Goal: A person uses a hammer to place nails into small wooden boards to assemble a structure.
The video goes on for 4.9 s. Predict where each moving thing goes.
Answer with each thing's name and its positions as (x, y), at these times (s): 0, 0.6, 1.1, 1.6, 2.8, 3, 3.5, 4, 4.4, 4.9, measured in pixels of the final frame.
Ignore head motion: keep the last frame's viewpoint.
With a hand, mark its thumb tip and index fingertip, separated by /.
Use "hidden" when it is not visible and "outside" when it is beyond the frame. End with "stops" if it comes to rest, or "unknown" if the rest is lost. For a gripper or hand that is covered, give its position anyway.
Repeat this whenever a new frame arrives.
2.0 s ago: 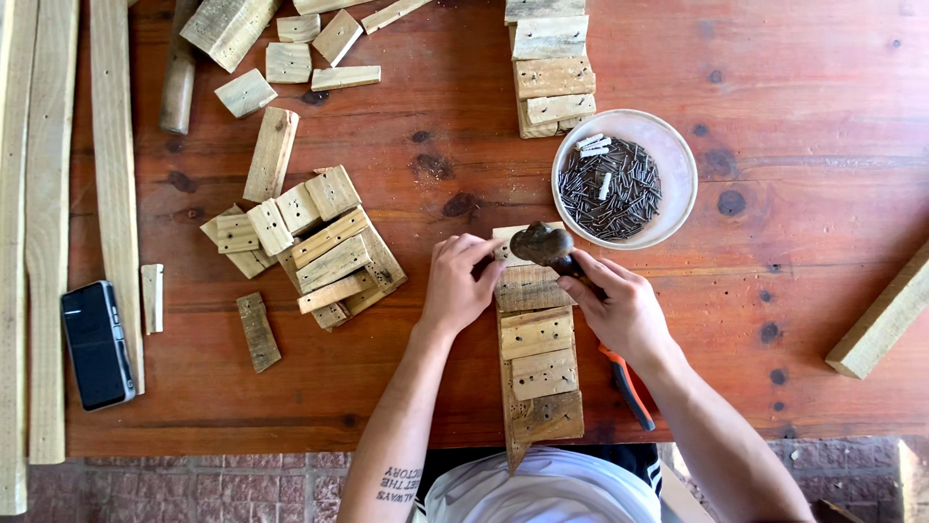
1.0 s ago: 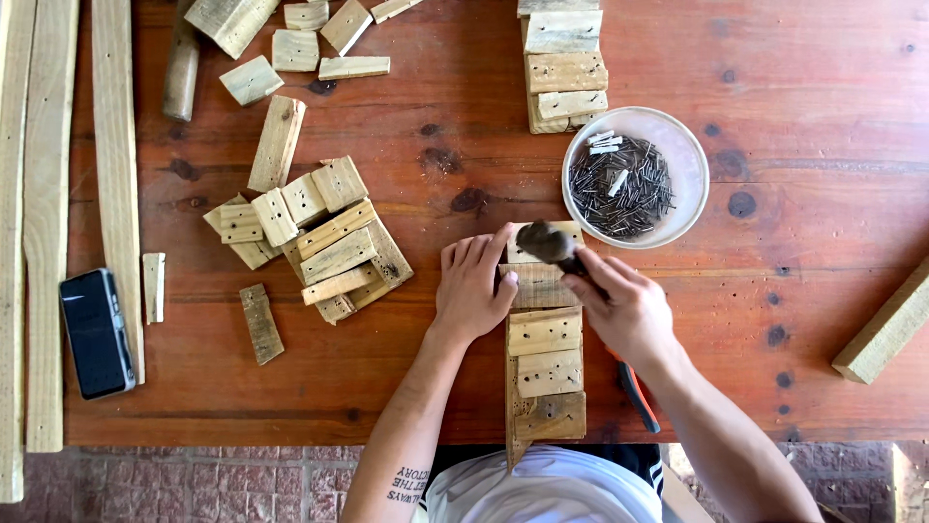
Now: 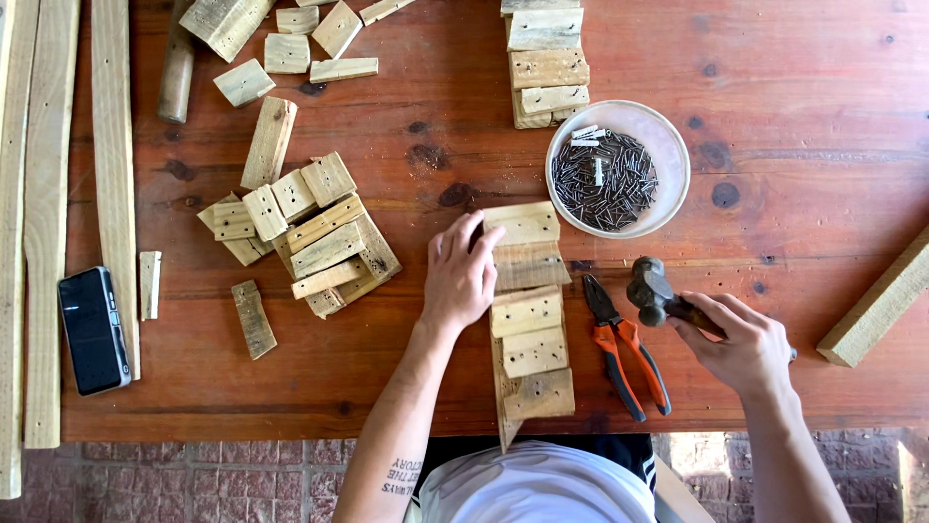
long wooden assembly with pointed base and five slats: (528, 315) (521, 300) (505, 263) (464, 151) (453, 94) stops
wide wooden assembly of small slats: (325, 232) (325, 232) (325, 232) (325, 232) (366, 266) (420, 302) (532, 294) (539, 283) (549, 284) (549, 284)
small pale wooden board with holes: (264, 212) (264, 212) (264, 212) (264, 212) (299, 248) (358, 282) (486, 251) (493, 234) (496, 232) (505, 235)
left hand: (485, 257)/(498, 229) (529, 380)/(525, 330) (531, 363)/(520, 310) (490, 245)/(483, 204) (360, 323)/(322, 292) (407, 368)/(373, 326) (503, 345)/(484, 299) (505, 318)/(497, 278) (515, 239)/(495, 196) (525, 244)/(512, 209)
right hand: (676, 314)/(685, 297) (667, 330)/(671, 299) (539, 361)/(527, 321) (507, 254)/(486, 208) (410, 295)/(408, 247) (461, 344)/(467, 294) (558, 344)/(577, 300) (583, 339)/(596, 304) (664, 333)/(680, 283) (672, 311)/(678, 281)

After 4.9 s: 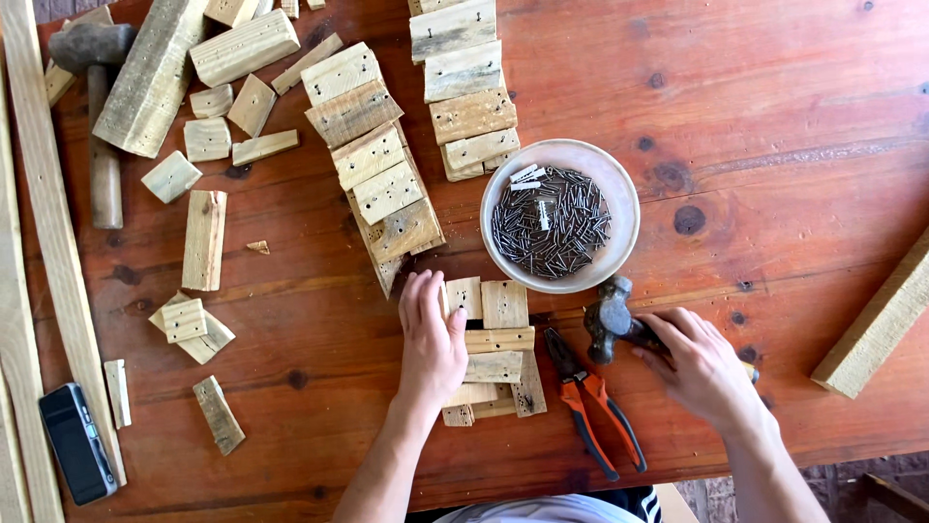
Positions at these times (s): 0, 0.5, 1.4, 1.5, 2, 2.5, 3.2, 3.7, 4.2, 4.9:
ball-peen hammer with yellow handle: (650, 337) (648, 320) (657, 337) (657, 337) (657, 337) (657, 337) (657, 337) (643, 330) (602, 359) (576, 367)
left hand: (462, 310)/(444, 274) (436, 305)/(437, 276) (444, 303)/(453, 277) (446, 302)/(453, 275) (444, 305)/(452, 282) (472, 314)/(471, 290) (507, 315)/(505, 303) (512, 310)/(508, 304) stops
right hand: (635, 352)/(639, 319) (633, 342)/(631, 304) (529, 294)/(521, 281) (530, 259)/(524, 251) (499, 239)/(498, 234) (514, 296)/(510, 295) (513, 315)/(511, 316) (636, 350)/(646, 302) (607, 363)/(605, 338) (577, 360)/(573, 333)

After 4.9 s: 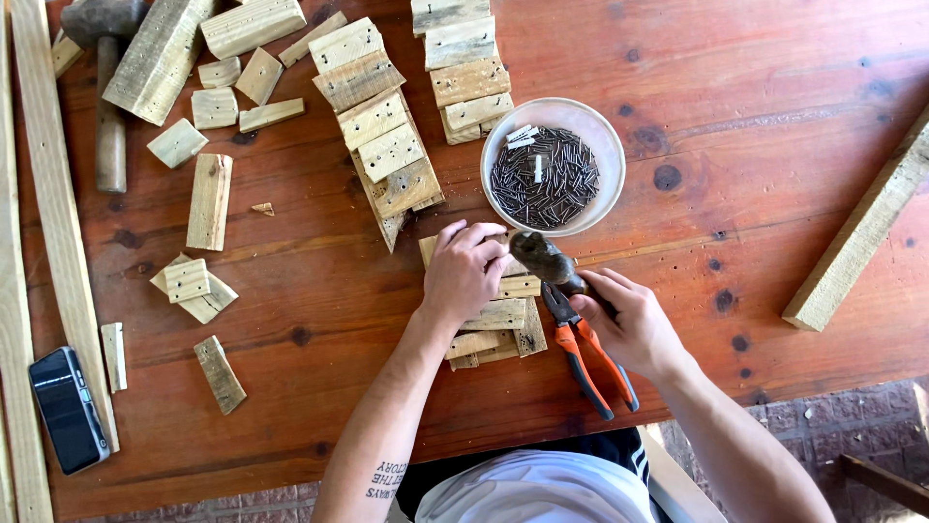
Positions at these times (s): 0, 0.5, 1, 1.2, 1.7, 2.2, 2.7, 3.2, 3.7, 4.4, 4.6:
ball-peen hammer with yellow handle: (575, 286) (580, 286) (552, 279) (563, 286) (584, 291) (608, 287) (607, 283) (611, 278) stops
left hand: (507, 258)/(507, 259) (506, 269)/(502, 236) (502, 278)/(495, 235) (504, 278)/(495, 236) (505, 275)/(503, 237) (501, 267)/(507, 243) (509, 186)/(515, 194) (510, 198)/(515, 196) (511, 197)/(519, 201) (545, 205)/(536, 193) (530, 226)/(532, 212)
right hand: (573, 298)/(568, 275) (581, 301)/(580, 280) (559, 297)/(564, 272) (569, 297)/(568, 272) (591, 304)/(591, 285) (607, 306)/(609, 283) stops

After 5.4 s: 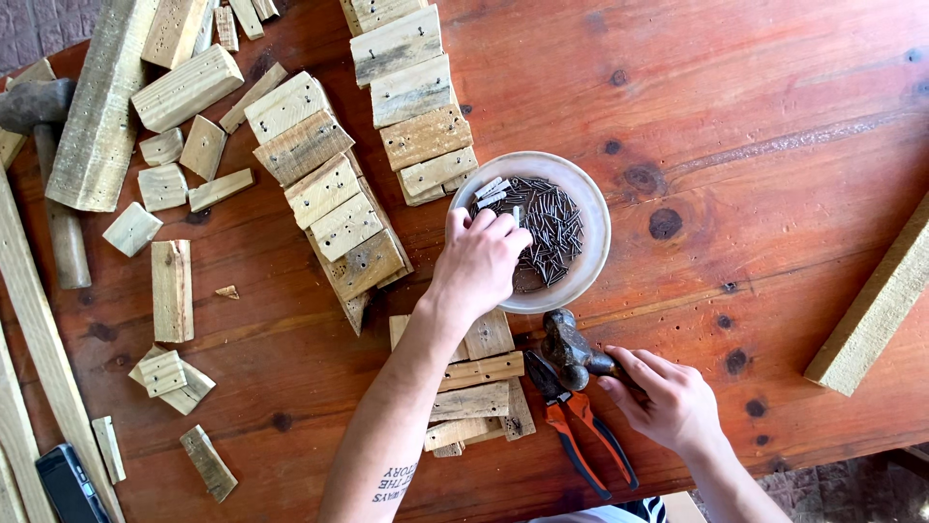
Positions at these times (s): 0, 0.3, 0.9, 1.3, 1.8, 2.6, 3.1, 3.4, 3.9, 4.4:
ball-peen hammer with yellow handle: (604, 366) (605, 367) (599, 366) (603, 366) (603, 362) (542, 364) (507, 369) (506, 369) (505, 379) (495, 378)
left hand: (503, 248)/(524, 248) (520, 251)/(529, 253) (517, 277)/(518, 283) (489, 286)/(490, 289) (442, 346)/(448, 343) (447, 340)/(446, 326) (449, 343)/(434, 320) (448, 345)/(430, 314) (446, 354)/(438, 331) (447, 355)/(439, 330)
right hand: (608, 377)/(609, 349) (608, 377)/(608, 349) (602, 376)/(604, 353) (604, 375)/(605, 353) (603, 378)/(605, 351) (539, 386)/(542, 369) (505, 384)/(510, 369) (506, 390)/(508, 369) (499, 395)/(502, 370) (491, 405)/(497, 377)

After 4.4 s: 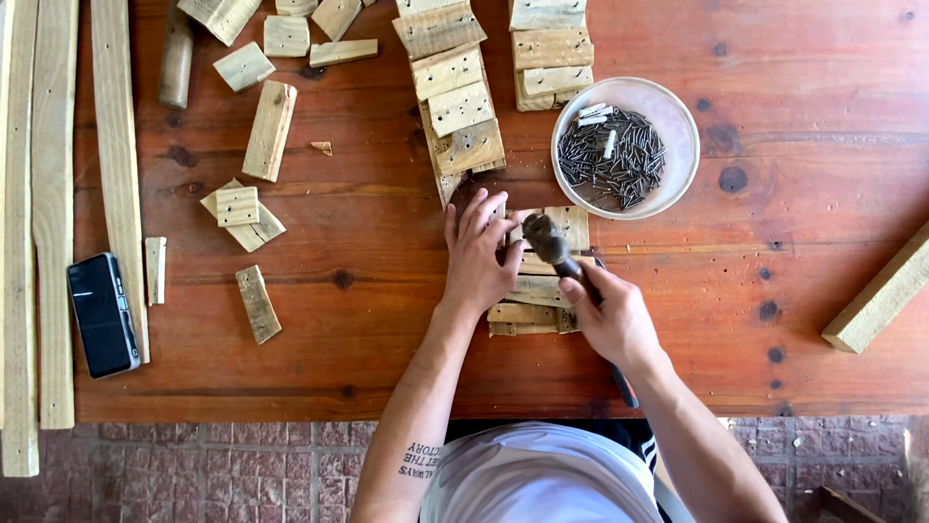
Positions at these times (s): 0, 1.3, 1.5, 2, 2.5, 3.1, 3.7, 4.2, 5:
ball-peen hammer with yellow handle: (569, 267) (604, 244) (608, 246) (611, 247) (610, 250) (587, 253) (589, 250) (582, 252) (580, 255)
left hand: (520, 248)/(519, 223) (531, 228)/(530, 226) (532, 222)/(528, 219) (532, 225)/(530, 220) (534, 222)/(531, 218) (530, 225)/(530, 225) (530, 239)/(525, 206) (528, 243)/(520, 205) (529, 242)/(513, 186)
right hand: (563, 288)/(568, 270) (611, 258)/(597, 261) (612, 259)/(600, 263) (617, 259)/(606, 263) (614, 264)/(604, 268) (587, 264)/(580, 262) (590, 262)/(580, 258) (585, 263)/(577, 255) (580, 267)/(578, 254)

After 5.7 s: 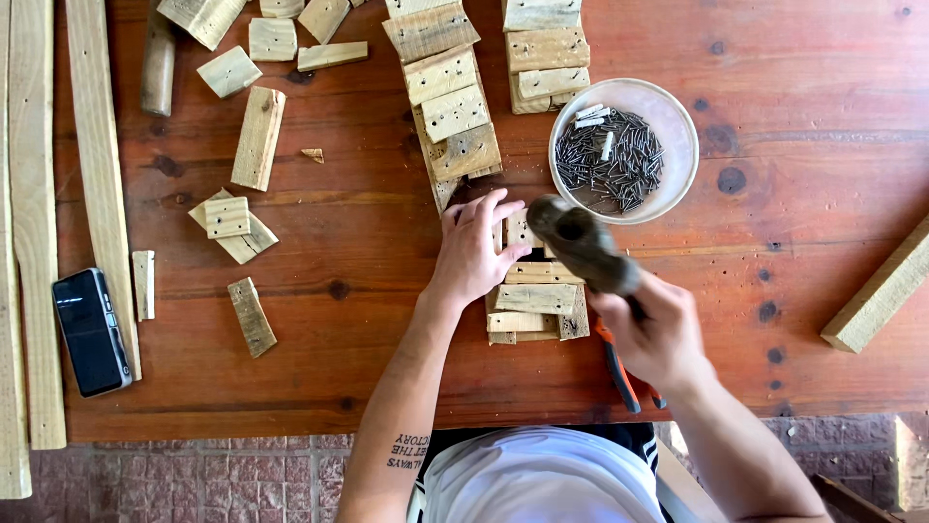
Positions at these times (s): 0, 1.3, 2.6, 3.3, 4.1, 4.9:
ball-peen hammer with yellow handle: (610, 273) (584, 248) (577, 260) (585, 253) (579, 254) (566, 259)
left hand: (530, 248)/(507, 193) (528, 247)/(529, 217) (524, 236)/(528, 233) (492, 254)/(499, 222) (517, 252)/(511, 208) (517, 250)/(508, 208)
right hand: (593, 287)/(591, 290) (589, 260)/(580, 250) (576, 273)/(576, 262) (590, 265)/(580, 254) (586, 265)/(578, 255) (570, 270)/(572, 256)

